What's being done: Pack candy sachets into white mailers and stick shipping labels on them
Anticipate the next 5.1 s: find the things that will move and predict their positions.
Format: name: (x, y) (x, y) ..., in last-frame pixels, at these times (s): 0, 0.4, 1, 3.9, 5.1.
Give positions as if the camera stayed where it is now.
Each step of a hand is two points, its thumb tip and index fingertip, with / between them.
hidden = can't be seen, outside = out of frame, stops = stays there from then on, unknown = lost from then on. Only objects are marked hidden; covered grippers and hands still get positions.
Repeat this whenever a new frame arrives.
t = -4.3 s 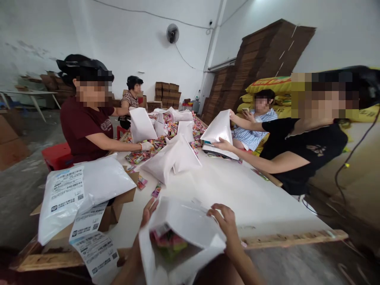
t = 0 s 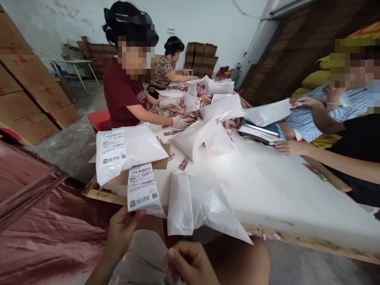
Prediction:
white bubble mailer: (205, 206) (205, 206) (196, 204) hidden hidden
white bubble mailer: (267, 112) (267, 112) (267, 112) (263, 160) (234, 240)
strip of shipping labels: (143, 188) (139, 191) (136, 195) (136, 182) (136, 182)
shipping label: (144, 192) (139, 194) (190, 195) hidden hidden
shipping label: hidden hidden (135, 191) hidden (145, 190)
left hand: (144, 207)/(142, 201) (136, 201)/(141, 202) (135, 201)/(134, 200) unknown
right hand: (166, 244)/(164, 259) (148, 214)/(141, 214) (189, 184)/(189, 170) (266, 167)/(263, 166) unknown

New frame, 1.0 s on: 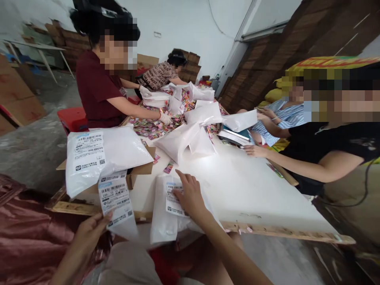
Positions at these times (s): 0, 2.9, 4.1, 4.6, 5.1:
white bubble mailer: (239, 121) (239, 162) (216, 240) (218, 238) (216, 246)
strip of shipping labels: (117, 204) (117, 190) stops
shipping label: (116, 200) hidden (127, 199) stops
right hand: (175, 188)/(174, 174) (241, 168)/(238, 168) unknown

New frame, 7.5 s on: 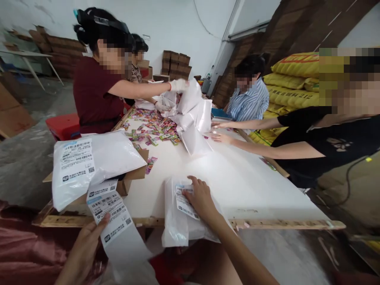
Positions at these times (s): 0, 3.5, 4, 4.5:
strip of shipping labels: (114, 222) (107, 196) stops
left hand: (114, 214)/(114, 212) (169, 207)/(173, 211) unknown
right hand: (186, 187)/(186, 179) (196, 200)/(192, 201) (203, 195)/(199, 194) (202, 196)/(197, 196)

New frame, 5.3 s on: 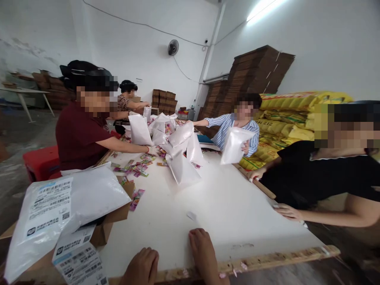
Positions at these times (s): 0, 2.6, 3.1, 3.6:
right hand: (193, 233)/(189, 234) (204, 187)/(205, 184) (199, 217)/(197, 219) (185, 229)/(186, 234)

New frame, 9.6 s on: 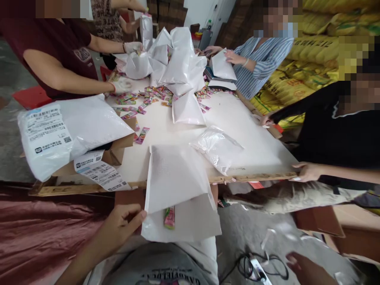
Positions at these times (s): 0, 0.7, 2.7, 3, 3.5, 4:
white bubble mailer: (179, 192) (176, 179) (176, 168) stops
strip of shipping labels: (101, 171) (101, 171) (101, 171) (105, 175) (90, 181) (105, 187)
shipping label: (107, 176) (107, 176) (107, 176) (106, 177) (91, 184) (161, 143)
left hand: (146, 211)/(140, 225) (139, 199)/(142, 203) (99, 185)/(73, 181) (100, 183)/(96, 181) (92, 191)/(105, 185) (104, 189)/(109, 189)
right hand: (275, 241)/(279, 252) (219, 198)/(217, 204) (148, 209)/(149, 210) (138, 197)/(136, 189) (118, 203)/(103, 202) (164, 139)/(167, 136)

